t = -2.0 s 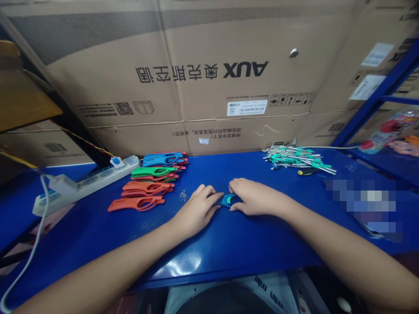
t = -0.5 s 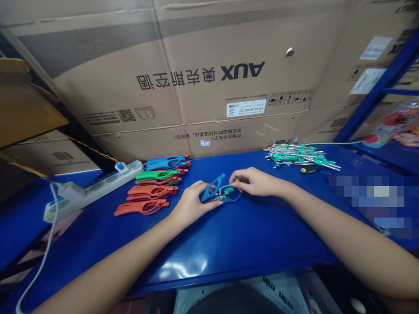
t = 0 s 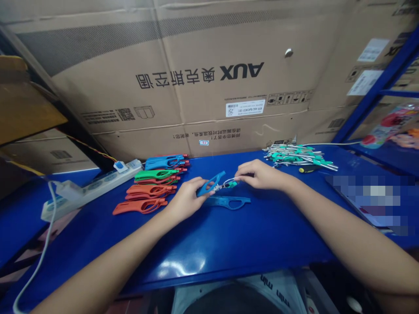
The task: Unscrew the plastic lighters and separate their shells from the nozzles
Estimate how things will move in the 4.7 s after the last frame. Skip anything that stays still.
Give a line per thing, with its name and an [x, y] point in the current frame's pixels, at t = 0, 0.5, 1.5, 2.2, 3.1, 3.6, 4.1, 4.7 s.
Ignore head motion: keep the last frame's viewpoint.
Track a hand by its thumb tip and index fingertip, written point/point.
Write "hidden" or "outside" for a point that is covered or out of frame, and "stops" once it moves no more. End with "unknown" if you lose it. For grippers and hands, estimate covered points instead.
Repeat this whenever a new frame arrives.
blue lighter shell half: [210, 186] [196, 180] [228, 200] [226, 202] [170, 154] stops
metal nozzle with teal tip and wires: [232, 181] [222, 178] [280, 141] hidden hidden hidden hidden hidden
green lighter shell half: [155, 176] [155, 176] [155, 176] [155, 176] [155, 176] [155, 176] [159, 171] [226, 211]
green lighter shell half: [155, 174] [155, 174] [155, 174] [155, 174] [155, 174] [155, 174] [159, 169] [227, 214]
left hand: [212, 191]/[211, 191] [218, 183]/[215, 188] [216, 207]/[231, 189] [224, 213]/[231, 197] [167, 147]/[164, 149] [160, 167]/[160, 171] [165, 172]/[162, 175] [232, 223]/[233, 209]
right hand: [236, 179]/[237, 185] [220, 188]/[226, 180] [279, 141]/[280, 144] [263, 150]/[253, 145] [242, 169]/[238, 169] [235, 178]/[232, 179] [234, 181]/[233, 182] [238, 220]/[241, 215]

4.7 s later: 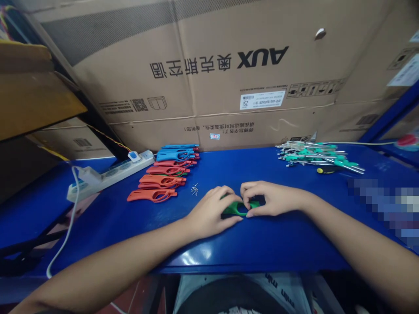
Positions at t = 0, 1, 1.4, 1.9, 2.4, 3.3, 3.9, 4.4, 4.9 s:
green lighter shell half: [236, 208] [235, 189] [235, 187] [229, 184] stops
green lighter shell half: [237, 210] [248, 206] [243, 207] [244, 204] [234, 199] [232, 200] [230, 198] stops
metal nozzle with teal tip and wires: hidden hidden hidden [317, 151] [288, 148] [279, 150] [263, 169] [265, 158] [245, 180]
left hand: [241, 220]/[242, 205] [225, 196]/[229, 181] [229, 196]/[232, 191] [234, 213]/[230, 203] [222, 206]/[224, 198] [219, 205]/[223, 200] [217, 205]/[220, 202] [217, 205]/[220, 201] [220, 192]/[218, 184]
right hand: [248, 217]/[250, 212] [259, 192]/[270, 195] [262, 178]/[274, 179] [318, 158]/[314, 156] [287, 150]/[285, 148] [279, 155]/[278, 157] [263, 170]/[265, 172] [266, 161]/[267, 165] [248, 184]/[248, 181]

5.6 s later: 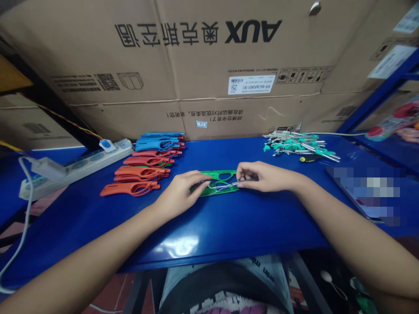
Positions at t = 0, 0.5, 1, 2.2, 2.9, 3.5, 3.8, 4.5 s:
metal nozzle with teal tip and wires: [236, 183] [235, 186] [236, 184] [234, 187] [225, 190] stops
left hand: [209, 183]/[215, 181] [209, 187]/[215, 185] [209, 188]/[214, 185] [208, 188]/[214, 185] [207, 187]/[213, 185] [208, 186]/[211, 187] [209, 186]/[212, 186] [210, 203]/[212, 186]
right hand: [238, 186]/[239, 182] [239, 185]/[240, 188] [239, 183]/[237, 187] [246, 186]/[242, 191] [225, 193]/[225, 192] stops

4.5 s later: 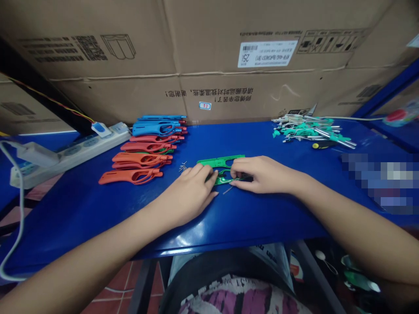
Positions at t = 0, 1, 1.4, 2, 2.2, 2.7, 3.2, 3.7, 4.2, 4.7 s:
metal nozzle with teal tip and wires: [234, 180] [238, 182] [240, 181] [242, 176] [240, 176] [241, 176] [245, 174] [265, 172] stops
small teal trigger: hidden hidden hidden hidden hidden hidden hidden [278, 133] [265, 140] [233, 179]
left hand: [217, 192]/[218, 174] [220, 189]/[227, 183] [218, 190]/[222, 185] [221, 190]/[224, 184] [220, 190]/[230, 186] [219, 190]/[232, 186] [219, 190]/[232, 186] [218, 191]/[229, 187] [222, 190]/[227, 180] [223, 190]/[227, 180]
right hand: [234, 182]/[236, 180] [234, 178]/[234, 180] [240, 189]/[238, 186] [242, 186]/[239, 183] [242, 186]/[241, 184] [243, 186]/[242, 184] [242, 178]/[243, 179] [271, 137]/[273, 135] [262, 144]/[270, 143] [243, 179]/[244, 181]

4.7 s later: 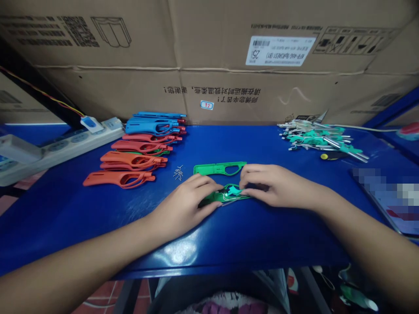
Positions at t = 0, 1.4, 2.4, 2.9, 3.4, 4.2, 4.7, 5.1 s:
small clear lighter gas tank: hidden hidden hidden hidden [303, 130] [236, 176] [222, 192] [217, 183]
left hand: [221, 202]/[226, 191] [220, 202]/[229, 186] [206, 203]/[230, 191] [209, 202]/[233, 187] [220, 206]/[230, 193] [222, 202]/[227, 175] [222, 200]/[230, 182] [220, 186]/[222, 186]
right hand: [244, 192]/[244, 193] [242, 195]/[239, 197] [260, 153]/[253, 147] [295, 132]/[299, 126] [299, 132]/[297, 129] [235, 178]/[234, 175] [236, 190]/[226, 188] [236, 193]/[235, 191]

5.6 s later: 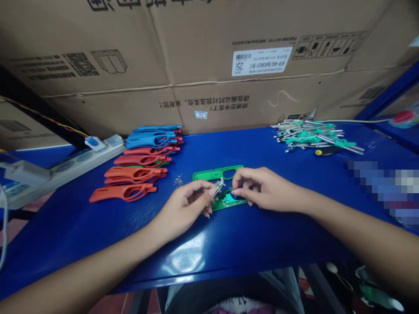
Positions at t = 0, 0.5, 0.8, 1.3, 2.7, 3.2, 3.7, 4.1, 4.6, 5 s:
left hand: [222, 191]/[219, 193] [219, 187]/[217, 195] [220, 191]/[219, 196] [221, 190]/[219, 196] [222, 195]/[222, 199] [222, 197]/[224, 203] [223, 196]/[225, 202] [224, 195]/[223, 205] [223, 196]/[224, 207] [222, 195]/[226, 199]
right hand: [233, 192]/[237, 192] [230, 188]/[234, 186] [231, 188]/[227, 186] [231, 185]/[228, 187] [230, 187]/[232, 192] [230, 190]/[230, 194] [230, 188]/[232, 192] stops

